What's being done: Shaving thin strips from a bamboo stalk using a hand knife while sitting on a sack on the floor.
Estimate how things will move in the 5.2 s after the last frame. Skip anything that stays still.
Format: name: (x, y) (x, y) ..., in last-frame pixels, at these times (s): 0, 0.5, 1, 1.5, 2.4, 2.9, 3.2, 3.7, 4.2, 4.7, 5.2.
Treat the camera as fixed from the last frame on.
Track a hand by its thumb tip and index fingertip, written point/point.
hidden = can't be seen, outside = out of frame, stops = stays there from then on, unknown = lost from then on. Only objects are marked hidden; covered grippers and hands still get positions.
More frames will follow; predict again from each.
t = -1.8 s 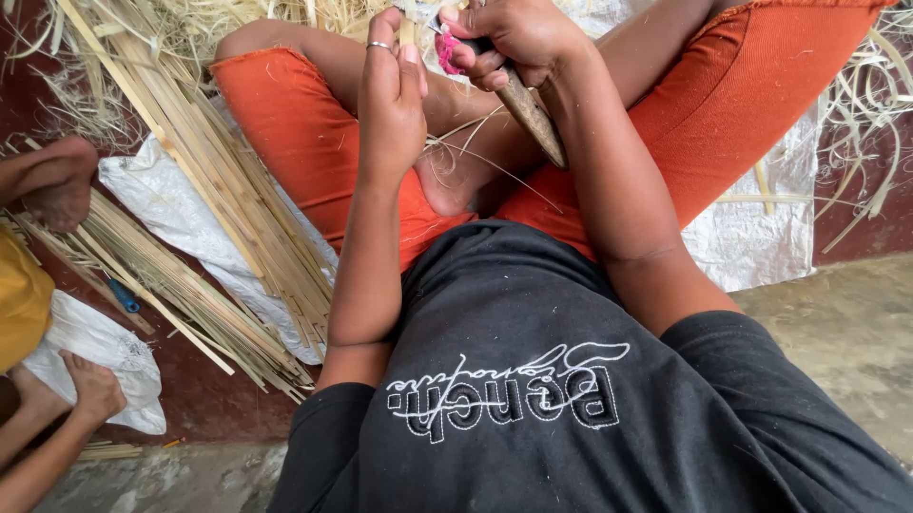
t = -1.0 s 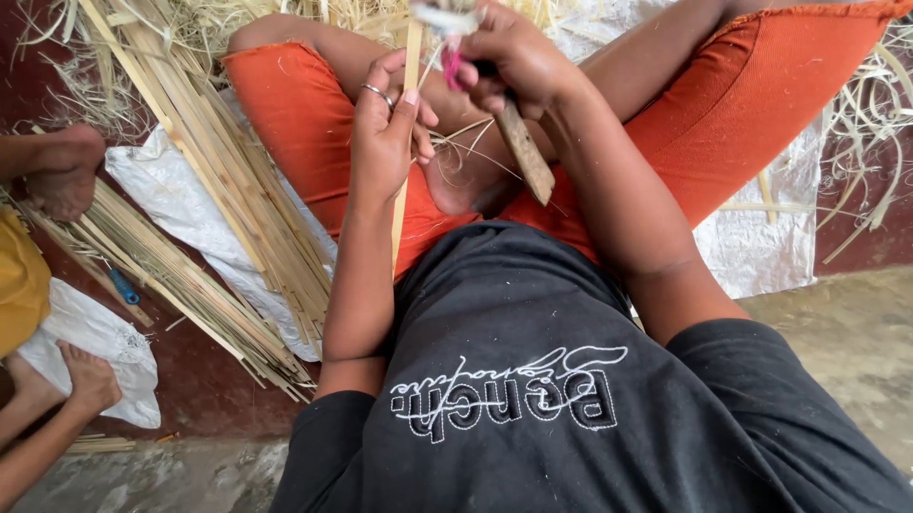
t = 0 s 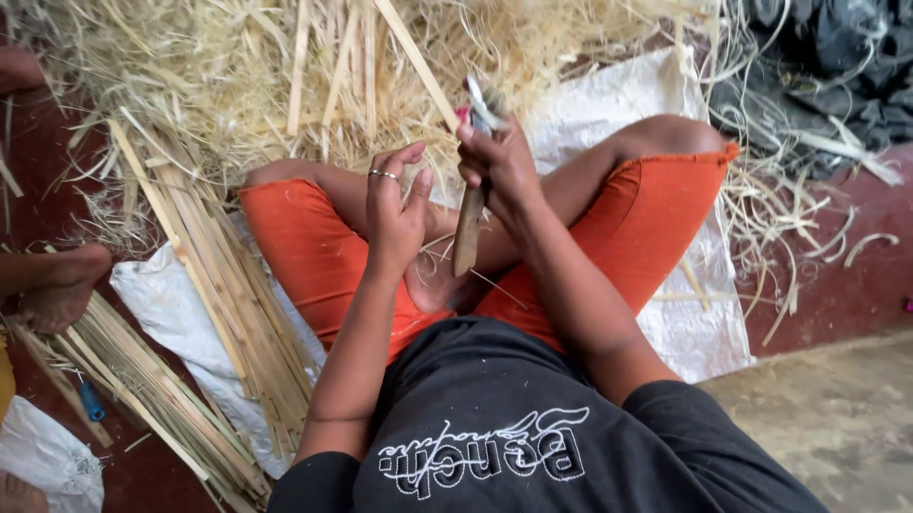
wooden-handled knife: (475, 185) (467, 187) (455, 220) (463, 213) (458, 229) (467, 210) (467, 210) (477, 180) (462, 229) (457, 229) (461, 221)
thin bamboo strip: (418, 63) (370, 49) (416, 89) (404, 127) (395, 139) (408, 160) (405, 162) (410, 191) (394, 207) (397, 217) (406, 220)
left hand: (426, 170)/(421, 145) (403, 134)/(416, 137) (384, 183)/(397, 198) (390, 206)/(393, 222) (389, 201)/(389, 211) (401, 225)/(408, 228) (397, 232)/(401, 233) (396, 267)/(406, 275) (395, 216)/(403, 193) (398, 213)/(413, 195) (407, 226)/(409, 202)
right hand: (457, 126)/(472, 103) (448, 128)/(449, 111) (417, 185)/(400, 158) (426, 185)/(393, 150) (419, 207)/(384, 170) (430, 177)/(398, 147) (428, 182)/(396, 154) (449, 146)/(429, 112) (427, 203)/(401, 177) (417, 208)/(387, 169) (414, 194)/(428, 202)

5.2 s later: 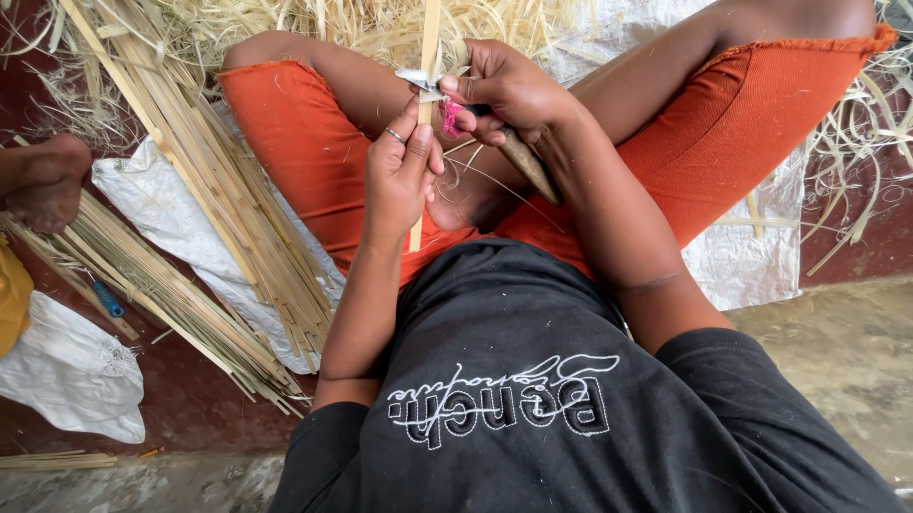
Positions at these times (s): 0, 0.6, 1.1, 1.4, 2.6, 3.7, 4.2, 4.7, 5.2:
wooden-handled knife: (494, 125) (520, 98) (498, 115) (497, 121) (480, 139) stops
thin bamboo strip: (424, 121) (434, 143) (419, 121) (419, 106) (420, 123) (421, 147) (420, 156) (412, 162) (421, 163)
left hand: (425, 129)/(427, 97) (431, 169)/(438, 131) (421, 109)/(431, 89) (411, 122)/(421, 99) (416, 111)/(418, 85) (434, 108)/(439, 69) (429, 106)/(430, 63) (424, 98)/(437, 67) (433, 99)/(439, 68)
right hand: (436, 87)/(454, 98) (472, 33)/(440, 28) (455, 69)/(437, 71) (455, 81)/(456, 85) (446, 88)/(458, 87) (447, 72)/(444, 78) (443, 94)/(437, 86) (444, 99)/(429, 80) (447, 83)/(446, 82)

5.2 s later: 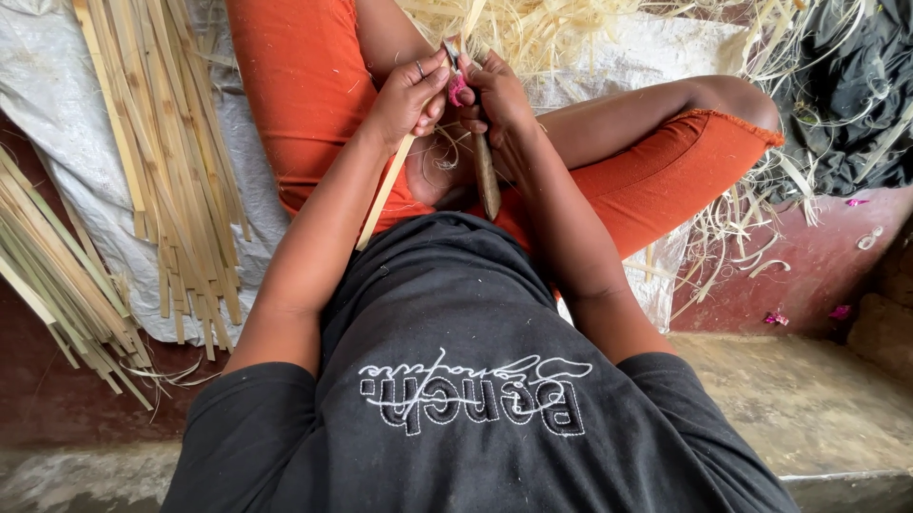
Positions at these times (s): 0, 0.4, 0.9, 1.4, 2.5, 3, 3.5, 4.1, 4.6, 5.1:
wooden-handled knife: (476, 128) (487, 130) (487, 129) (488, 133) (503, 99) (516, 105) stops
thin bamboo strip: (411, 131) (411, 133) (413, 134) (411, 136) (417, 129) (420, 128) (416, 119) (421, 129) (420, 127) (427, 120)
left hand: (447, 73)/(456, 51) (446, 78)/(451, 43) (449, 85)/(453, 53) (446, 79)/(452, 45) (449, 84)/(458, 57) (464, 66)/(469, 30) (432, 99)/(439, 66) (420, 135)/(428, 103) (443, 100)/(447, 50) (419, 131)/(441, 67)
right hand: (461, 66)/(464, 64) (471, 70)/(456, 46) (471, 75)/(469, 65) (466, 72)/(456, 36) (490, 47)/(489, 24) (502, 44)/outside (483, 56)/(463, 4) (488, 40)/(483, 24) (489, 39)/outside (493, 46)/(475, 3)

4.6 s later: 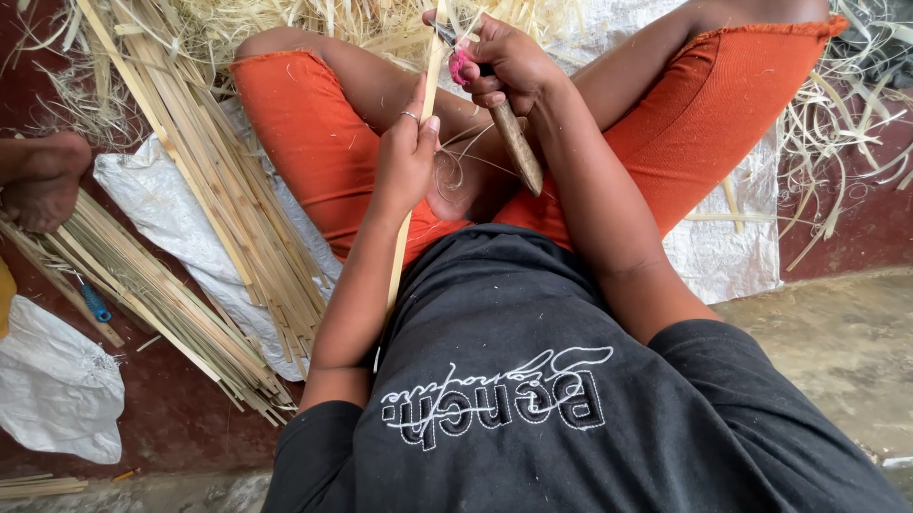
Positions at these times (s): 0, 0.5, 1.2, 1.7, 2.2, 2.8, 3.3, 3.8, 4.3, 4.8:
wooden-handled knife: (496, 103) (502, 103) (496, 104) (508, 91) (492, 101) (472, 115) (489, 101) (472, 143) (487, 129) (491, 126)
thin bamboo strip: (418, 154) (423, 145) (419, 146) (431, 144) (420, 145) (387, 131) (420, 80) (408, 44) (424, 57) (425, 60)
left hand: (430, 121)/(421, 74) (420, 157)/(419, 93) (432, 116)/(420, 69) (437, 141)/(430, 109) (425, 151)/(417, 115) (392, 95)/(405, 81) (405, 131)/(422, 132) (401, 113)/(408, 126) (411, 121)/(422, 109) (414, 135)/(422, 125)
right hand: (454, 49)/(426, 20) (463, 52)/(432, 21) (461, 57)/(429, 21) (481, 38)/(492, 42) unknown

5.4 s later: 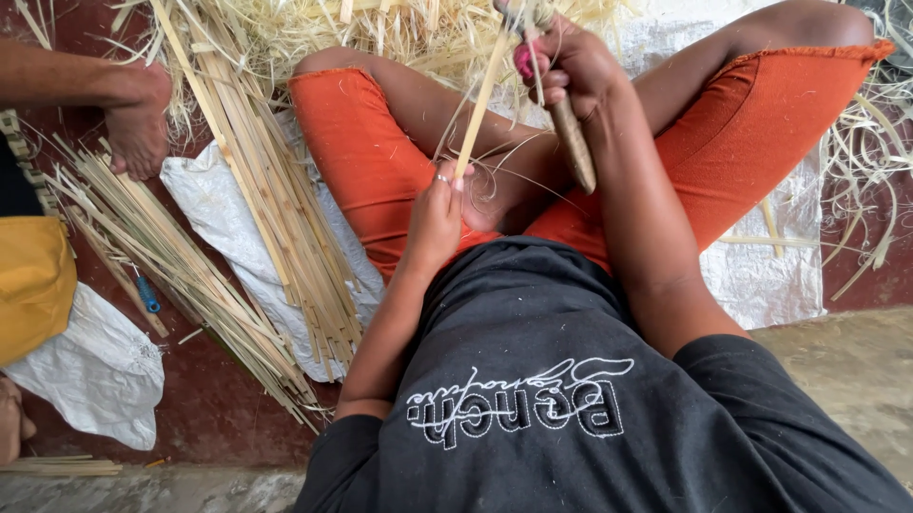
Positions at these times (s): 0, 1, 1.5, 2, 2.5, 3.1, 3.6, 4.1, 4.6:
wooden-handled knife: (552, 97) (524, 133) (546, 102) (529, 119) (511, 137) (511, 146) (509, 154) (531, 123) (517, 139)
thin bamboo strip: (481, 103) (466, 74) (474, 94) (432, 110) (433, 132) (441, 137) (449, 89) (455, 120) (445, 144)
left hand: (455, 179)/(469, 168) (453, 123)/(459, 104) (459, 149)/(467, 132) (423, 169)/(435, 158) (432, 137)/(436, 118) (441, 136)/(452, 140) (443, 125)/(448, 136) (453, 140)/(464, 141) (449, 103)/(455, 111)
right hand: (523, 64)/(517, 40) (486, 99)/(456, 61) (517, 59)/(492, 21) unknown

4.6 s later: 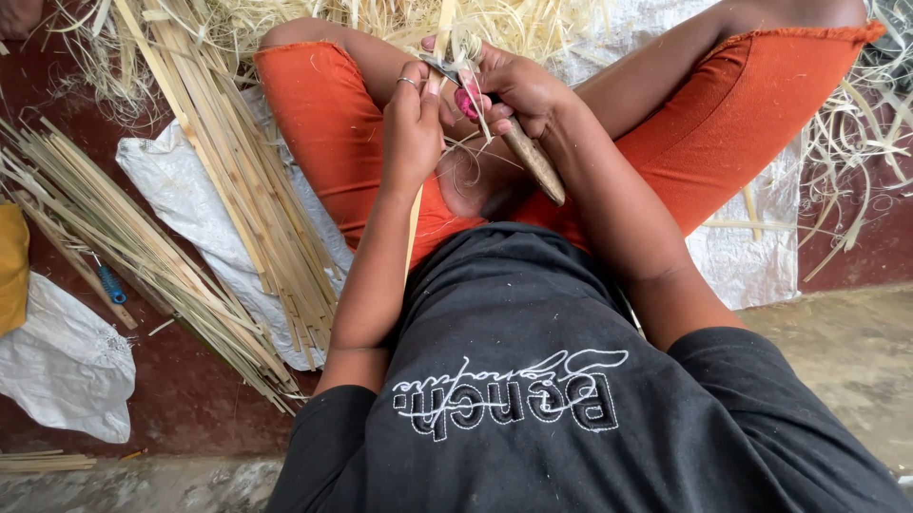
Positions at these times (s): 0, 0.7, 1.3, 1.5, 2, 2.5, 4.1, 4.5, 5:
wooden-handled knife: (502, 123) (519, 103) (549, 80) (525, 93) (516, 108) (513, 105) (536, 81) (551, 25) outside
thin bamboo strip: (427, 128) (441, 118) (454, 107) (440, 113) (445, 86) (442, 90) (478, 80) (410, 81) (458, 49)
left hand: (430, 84)/(437, 93) (450, 117)/(452, 100) (454, 111)/(462, 92) (446, 119)/(448, 107) (453, 86)/(453, 65) (453, 95)/(442, 65) (476, 105)/(468, 70) (410, 76)/(425, 56) (432, 100)/(443, 88)
right hand: (470, 102)/(426, 45) (479, 61)/(459, 27) (514, 29)/(513, 34) (496, 50)/(497, 37) (477, 64)/(451, 25) (470, 58)/(448, 29) (529, 45)/(539, 19) outside outside

